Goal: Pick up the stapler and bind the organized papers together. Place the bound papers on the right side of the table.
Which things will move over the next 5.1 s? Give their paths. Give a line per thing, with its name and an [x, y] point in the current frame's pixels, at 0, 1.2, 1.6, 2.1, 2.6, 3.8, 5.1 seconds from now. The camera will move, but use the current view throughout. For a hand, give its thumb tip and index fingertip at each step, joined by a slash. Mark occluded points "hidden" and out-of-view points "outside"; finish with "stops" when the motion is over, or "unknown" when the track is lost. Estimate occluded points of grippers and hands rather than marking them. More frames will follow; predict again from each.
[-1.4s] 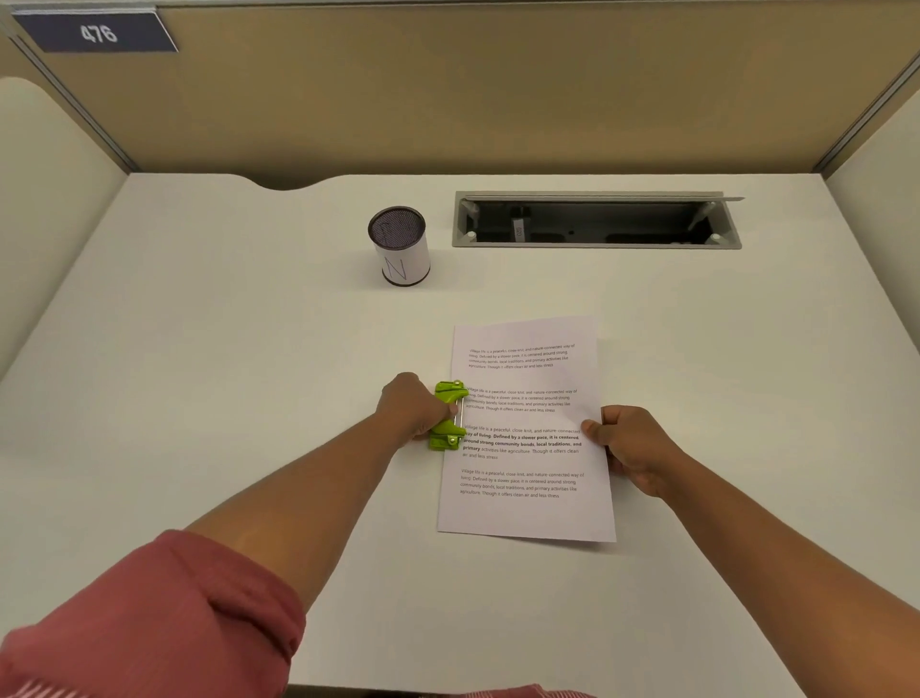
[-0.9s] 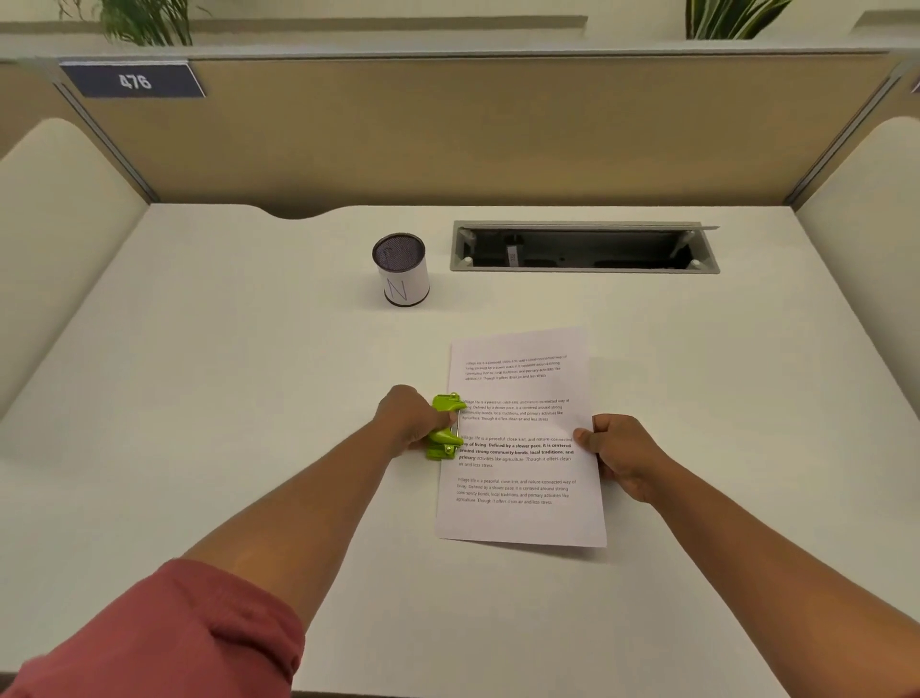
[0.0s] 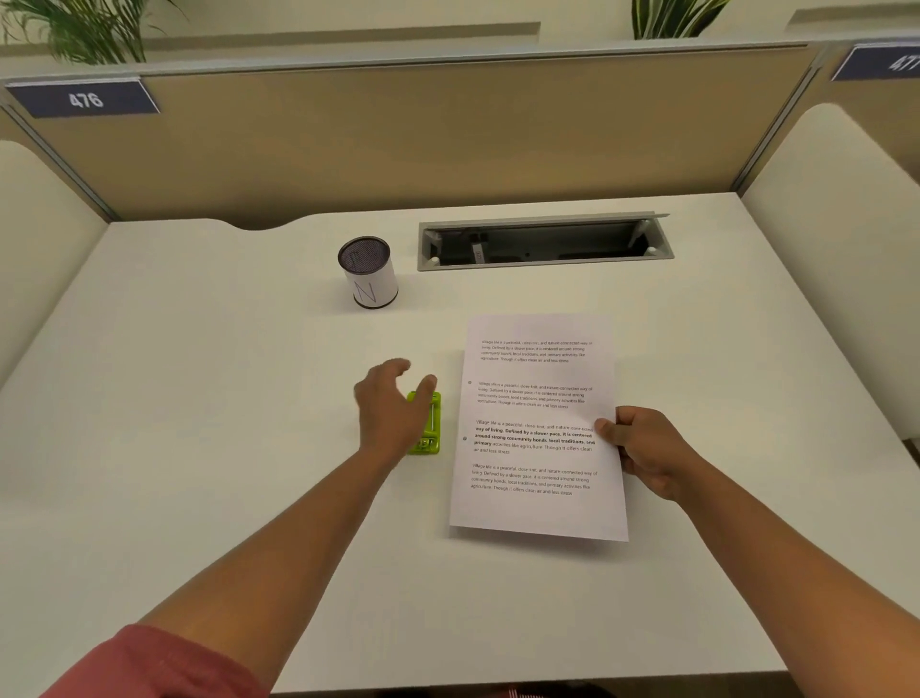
stack of printed white papers: [539, 425] [595, 364] [586, 380] [608, 365] [605, 396] [601, 354] [615, 327]
left hand: [431, 378]/[405, 364] [528, 365]/[551, 351] [528, 377]/[541, 355] [543, 353]/[481, 285] [551, 332]/[575, 340] [534, 373]/[546, 378] [528, 295]/[540, 314]
right hand: [596, 425]/[588, 426] [633, 407]/[627, 387] [627, 418]/[619, 388] [657, 383]/[649, 380] [671, 387]/[656, 401] [657, 420]/[644, 426] [692, 361]/[782, 293]

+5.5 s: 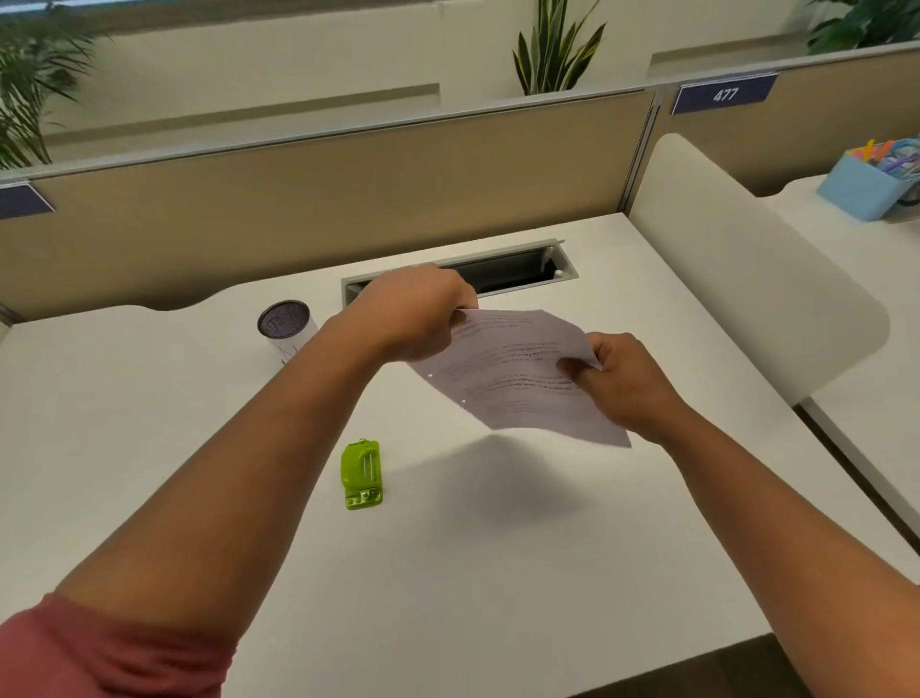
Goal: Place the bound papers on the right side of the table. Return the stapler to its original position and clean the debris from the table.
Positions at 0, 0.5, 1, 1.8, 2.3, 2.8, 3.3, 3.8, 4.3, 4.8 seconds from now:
stack of printed white papers: [515, 371] [538, 358] [535, 373] [622, 390] [685, 409] [674, 411] [669, 415] [674, 413] [677, 401] [677, 401]
left hand: [448, 310]/[465, 318] [490, 371]/[491, 350] [487, 380]/[499, 369] [579, 392]/[582, 383] [651, 404]/[626, 366] [646, 404]/[615, 363] [645, 404]/[622, 383] [611, 402]/[581, 373] [442, 420]/[446, 410] [360, 457]/[350, 448]
right hand: [563, 357]/[551, 366] [591, 373]/[582, 359] [584, 399]/[571, 393] [694, 377]/[688, 370] [738, 381]/[737, 378] [729, 376]/[731, 369] [698, 394]/[706, 371] [667, 387]/[674, 361] [479, 447]/[483, 407] [368, 509]/[367, 421]

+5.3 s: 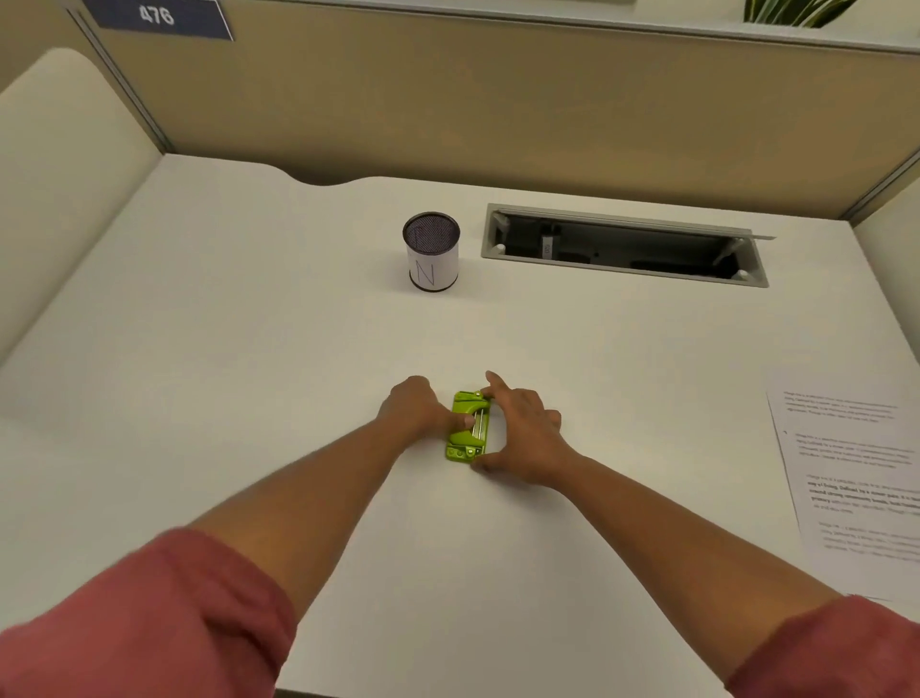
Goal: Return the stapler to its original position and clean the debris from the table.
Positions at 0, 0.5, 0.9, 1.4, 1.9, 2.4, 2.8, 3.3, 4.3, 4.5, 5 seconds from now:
green hole punch: [467, 426] [468, 426] [454, 416] [333, 399] [259, 400] [254, 399] stops
left hand: [473, 423]/[431, 407] [475, 419]/[451, 417] [449, 410]/[426, 409] [332, 393]/[310, 392] [254, 394]/[232, 394] [248, 370]/[222, 368] [382, 382]/[379, 362] [421, 394]/[413, 366] stops
right hand: [471, 467]/[490, 375] [469, 467]/[484, 373] [445, 458]/[467, 358] [324, 440]/[351, 344] [244, 434]/[273, 350] [244, 438]/[274, 346] [399, 416]/[403, 383] [497, 450]/[488, 439] [492, 451]/[485, 459] [501, 465]/[488, 461] [480, 374]/[475, 383]

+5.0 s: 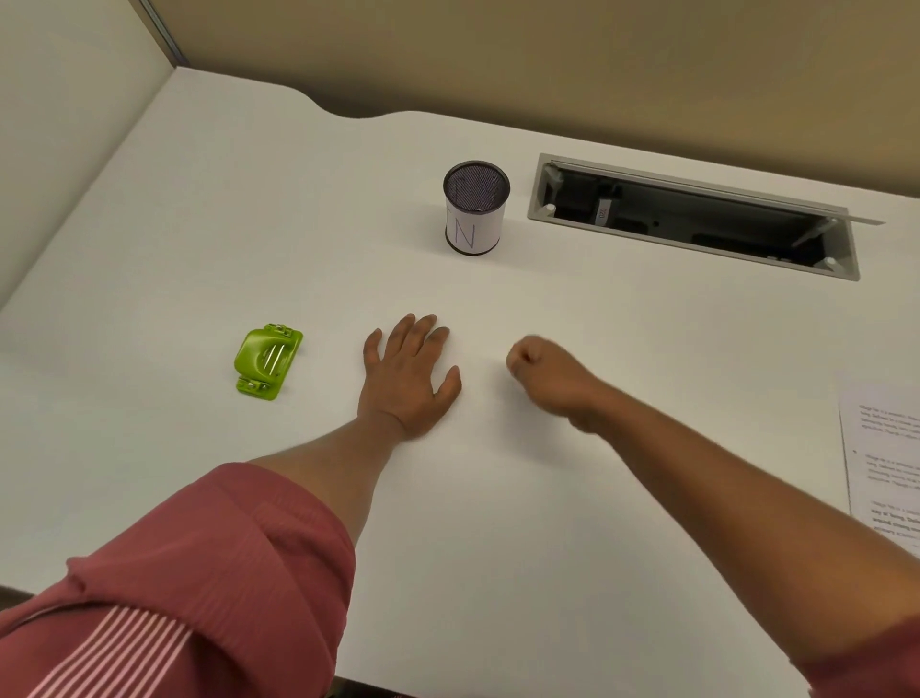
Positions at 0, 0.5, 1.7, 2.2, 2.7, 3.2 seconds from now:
right hand: [519, 359]/[513, 369] [513, 185]/[500, 196] [525, 375]/[513, 374] [523, 375]/[531, 387] [540, 393]/[524, 390] [530, 254]/[518, 260]

